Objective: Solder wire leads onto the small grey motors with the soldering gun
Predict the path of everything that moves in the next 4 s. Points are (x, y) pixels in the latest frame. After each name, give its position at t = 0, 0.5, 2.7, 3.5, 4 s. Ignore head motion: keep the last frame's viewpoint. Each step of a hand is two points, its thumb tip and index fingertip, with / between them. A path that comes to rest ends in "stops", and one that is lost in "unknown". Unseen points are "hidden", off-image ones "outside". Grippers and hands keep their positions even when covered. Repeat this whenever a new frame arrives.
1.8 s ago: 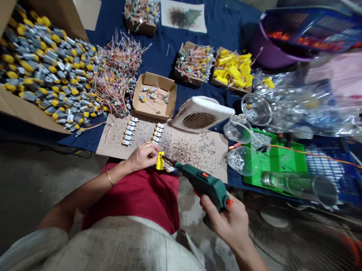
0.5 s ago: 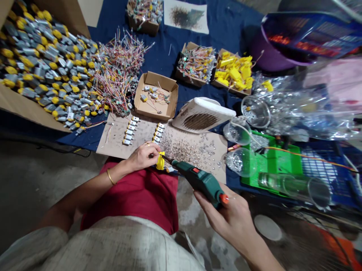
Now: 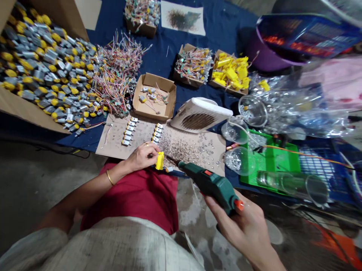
green soldering gun: (214, 188) (214, 187) (236, 184) (227, 172) (220, 170)
yellow battery holder with wired motor: (160, 160) (161, 160) (163, 160) (157, 152) (147, 147)
left hand: (157, 155)/(156, 157) (158, 154)/(157, 158) (163, 171)/(165, 152) (161, 163)/(159, 160) (148, 154)/(145, 143)
right hand: (207, 195)/(209, 198) (207, 194)/(213, 204) (237, 189)/(220, 191) (227, 177)/(215, 178) (219, 176)/(210, 177)

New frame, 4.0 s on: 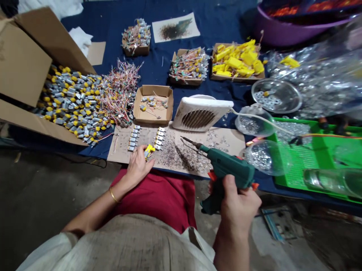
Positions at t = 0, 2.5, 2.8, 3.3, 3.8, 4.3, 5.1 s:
green soldering gun: (227, 169) hidden (344, 221) (248, 174) (249, 170) (248, 163) (251, 170)
left hand: (151, 159)/(147, 148) (257, 52)/(254, 42) outside (138, 140)/(139, 138) (143, 110)/(144, 111) (158, 117)/(160, 118) (147, 98)/(144, 98)

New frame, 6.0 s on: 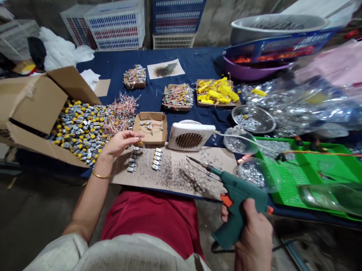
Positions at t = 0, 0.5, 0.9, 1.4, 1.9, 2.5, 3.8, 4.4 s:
green soldering gun: (241, 196) (244, 201) (232, 194) (223, 193) (217, 194) (205, 196) (209, 213) (204, 214)
small grey motor with wire leads: (140, 144) (170, 163) (163, 166) (163, 166) (161, 178) stops
left hand: (140, 139)/(139, 137) (167, 160)/(165, 157) (148, 176)/(147, 176) (163, 171)/(166, 163) (152, 179)/(150, 178) (150, 179)/(151, 179) (153, 185)/(155, 187) (156, 185)/(155, 187)

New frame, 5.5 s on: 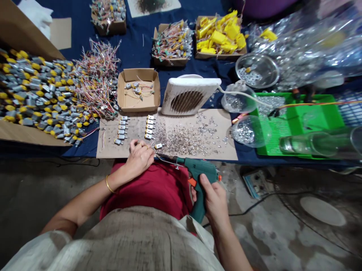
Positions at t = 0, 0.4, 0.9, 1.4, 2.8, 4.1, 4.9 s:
green soldering gun: (200, 172) (199, 172) (202, 173) (231, 182) (241, 184) (253, 185) (253, 185)
left hand: (153, 154)/(153, 156) (153, 153)/(153, 156) (152, 154)/(153, 156) (154, 157)/(155, 158) (186, 152)/(185, 154) stops
right hand: (200, 174)/(195, 188) (200, 174)/(195, 188) (202, 174)/(196, 185) (230, 182)/(219, 192) (238, 190)/(234, 202) (245, 191)/(243, 202) (246, 191)/(244, 203)

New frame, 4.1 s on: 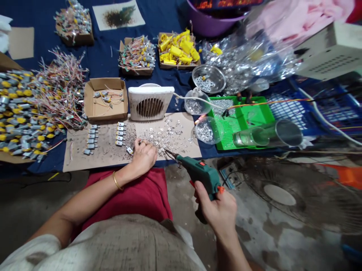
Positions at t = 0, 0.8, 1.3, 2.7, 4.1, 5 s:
green soldering gun: (203, 175) (203, 175) (203, 175) (199, 154) (202, 146) (195, 145)
left hand: (155, 152)/(155, 155) (155, 152)/(155, 155) (156, 152)/(155, 155) (126, 145)/(126, 143) (120, 93)/(116, 97) (113, 114)/(110, 113)
right hand: (195, 181)/(198, 191) (197, 181)/(199, 192) (196, 180)/(198, 191) (193, 157)/(190, 165) (195, 150)/(194, 157) (189, 148)/(189, 157)

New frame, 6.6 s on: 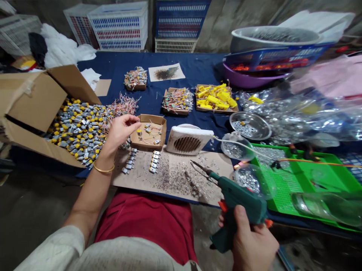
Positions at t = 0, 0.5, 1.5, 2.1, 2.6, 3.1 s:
green soldering gun: (240, 201) (242, 204) (245, 207) (225, 198) stops
small grey motor with wire leads: (139, 132) (146, 153) (141, 151) stops
left hand: (141, 123)/(140, 121) (135, 162)/(136, 160) unknown
right hand: (231, 204)/(228, 210) (232, 206)/(230, 212) (237, 208)/(235, 216) (216, 200)/(218, 205) stops

